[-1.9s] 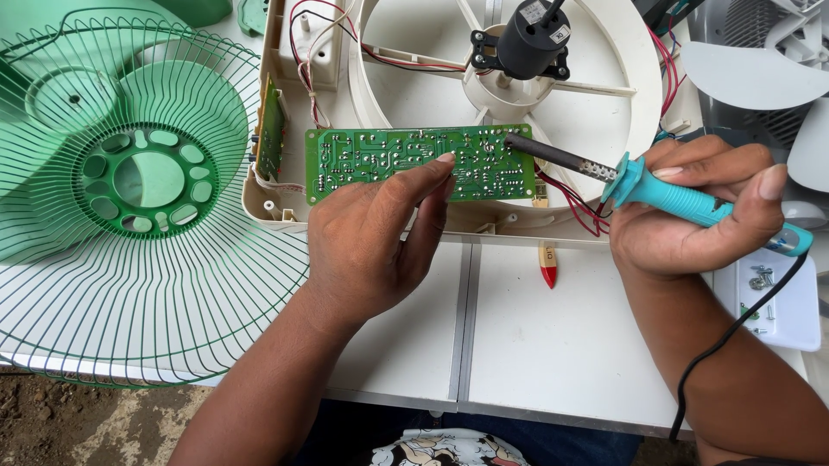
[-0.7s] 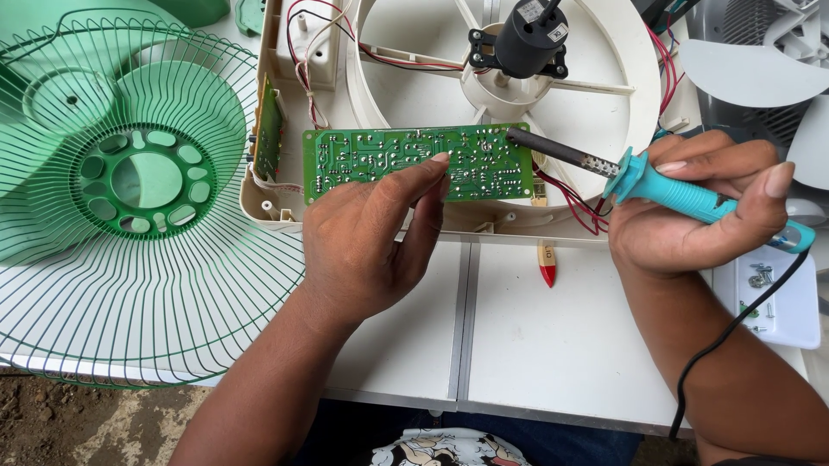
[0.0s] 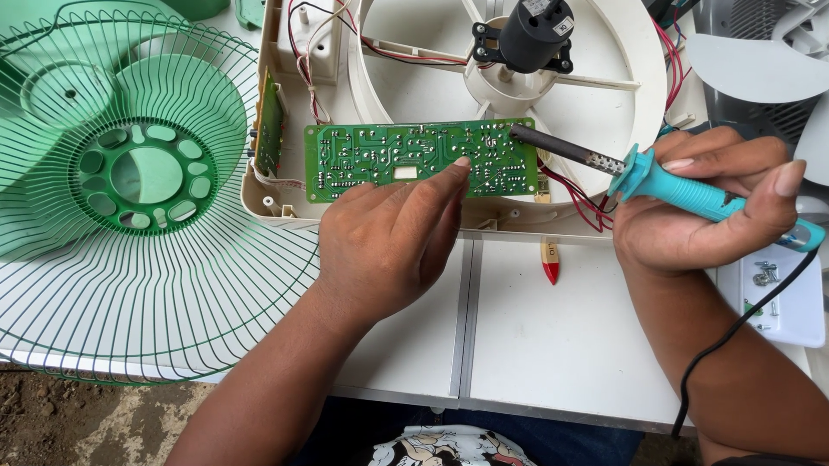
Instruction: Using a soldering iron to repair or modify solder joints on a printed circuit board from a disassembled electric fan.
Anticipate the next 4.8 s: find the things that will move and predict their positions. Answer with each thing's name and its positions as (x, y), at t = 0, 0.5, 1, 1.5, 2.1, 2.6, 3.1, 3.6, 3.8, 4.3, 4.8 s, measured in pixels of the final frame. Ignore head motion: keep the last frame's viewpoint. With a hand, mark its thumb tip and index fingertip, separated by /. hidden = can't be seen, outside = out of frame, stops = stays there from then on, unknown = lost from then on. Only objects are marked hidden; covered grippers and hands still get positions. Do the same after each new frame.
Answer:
turquoise soldering iron: (655, 181) (656, 181) (652, 186) (605, 219) (668, 146) (675, 87) (665, 78) (680, 135) (672, 132) (661, 151) (656, 152)
thin solder wire: (487, 148) (479, 139) (436, 123) (444, 121) (431, 114) (444, 121) (450, 123) (460, 131) stops
left hand: (458, 185)/(459, 168) (445, 180)/(449, 154) (385, 161)/(374, 142) (394, 150)/(393, 123) (388, 144)/(390, 111) (397, 151)/(402, 118) (404, 149)/(414, 123) (409, 163)/(420, 133) stops
right hand: (788, 181)/(691, 185) (791, 181)/(694, 187) (783, 187)/(685, 181) (632, 312)/(648, 246) (687, 230)/(714, 153) (754, 67)/(705, 88) (730, 92)/(678, 63) (807, 102)/(699, 122) (783, 98)/(688, 120) (767, 154)/(688, 130) (761, 152)/(682, 128)

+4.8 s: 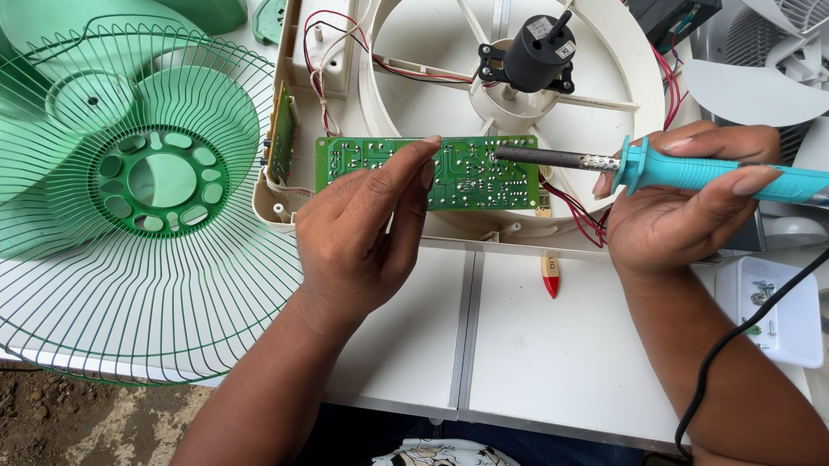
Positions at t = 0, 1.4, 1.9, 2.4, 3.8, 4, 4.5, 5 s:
right hand: (755, 172)/(681, 148) (738, 183)/(673, 161) (751, 185)/(683, 157) (756, 190)/(688, 161) (751, 183)/(681, 160) (751, 183)/(686, 157) (749, 187)/(687, 159) (739, 184)/(674, 162)

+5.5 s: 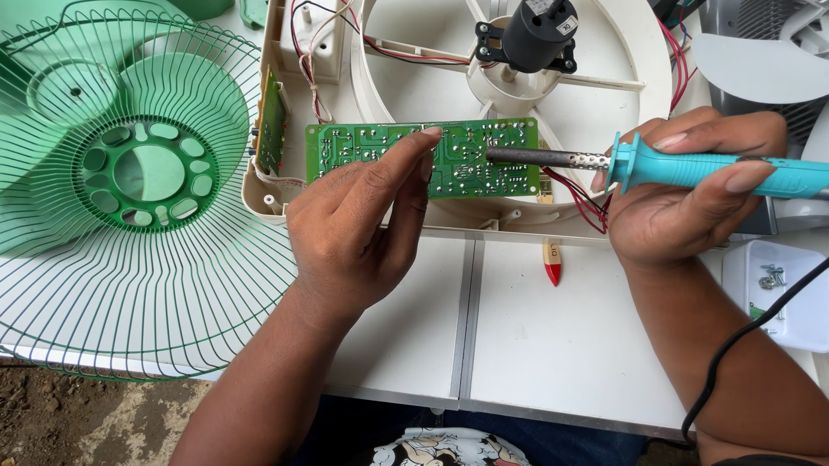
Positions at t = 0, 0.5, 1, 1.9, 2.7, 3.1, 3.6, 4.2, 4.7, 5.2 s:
left hand: (419, 162)/(430, 138) (420, 162)/(430, 136) (418, 159)/(427, 135) (410, 152)/(421, 133) (420, 162)/(428, 147) (423, 168)/(432, 152) (424, 171)/(437, 153) stops
right hand: (756, 169)/(682, 142) (758, 169)/(686, 140) (770, 177)/(690, 150) (773, 174)/(695, 149) (765, 169)/(695, 145) stops

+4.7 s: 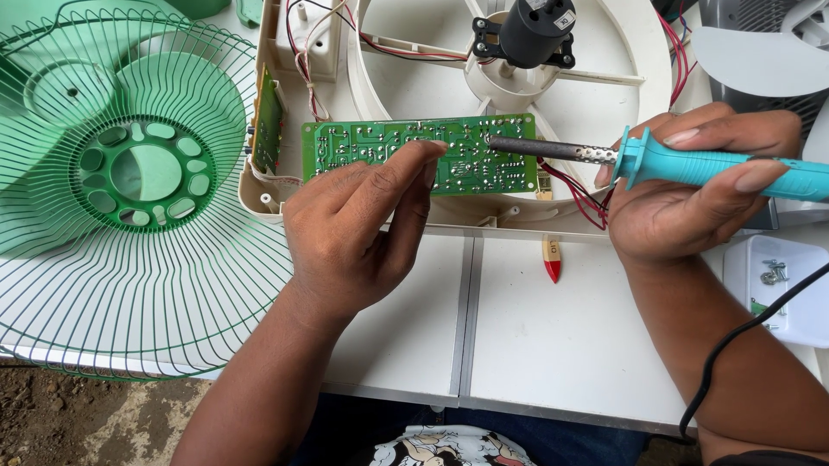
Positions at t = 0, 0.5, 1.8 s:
thin solder wire: (466, 144) (467, 143) (452, 131)
left hand: (422, 165)/(434, 150) (424, 167)/(437, 148) (401, 148)/(413, 129)

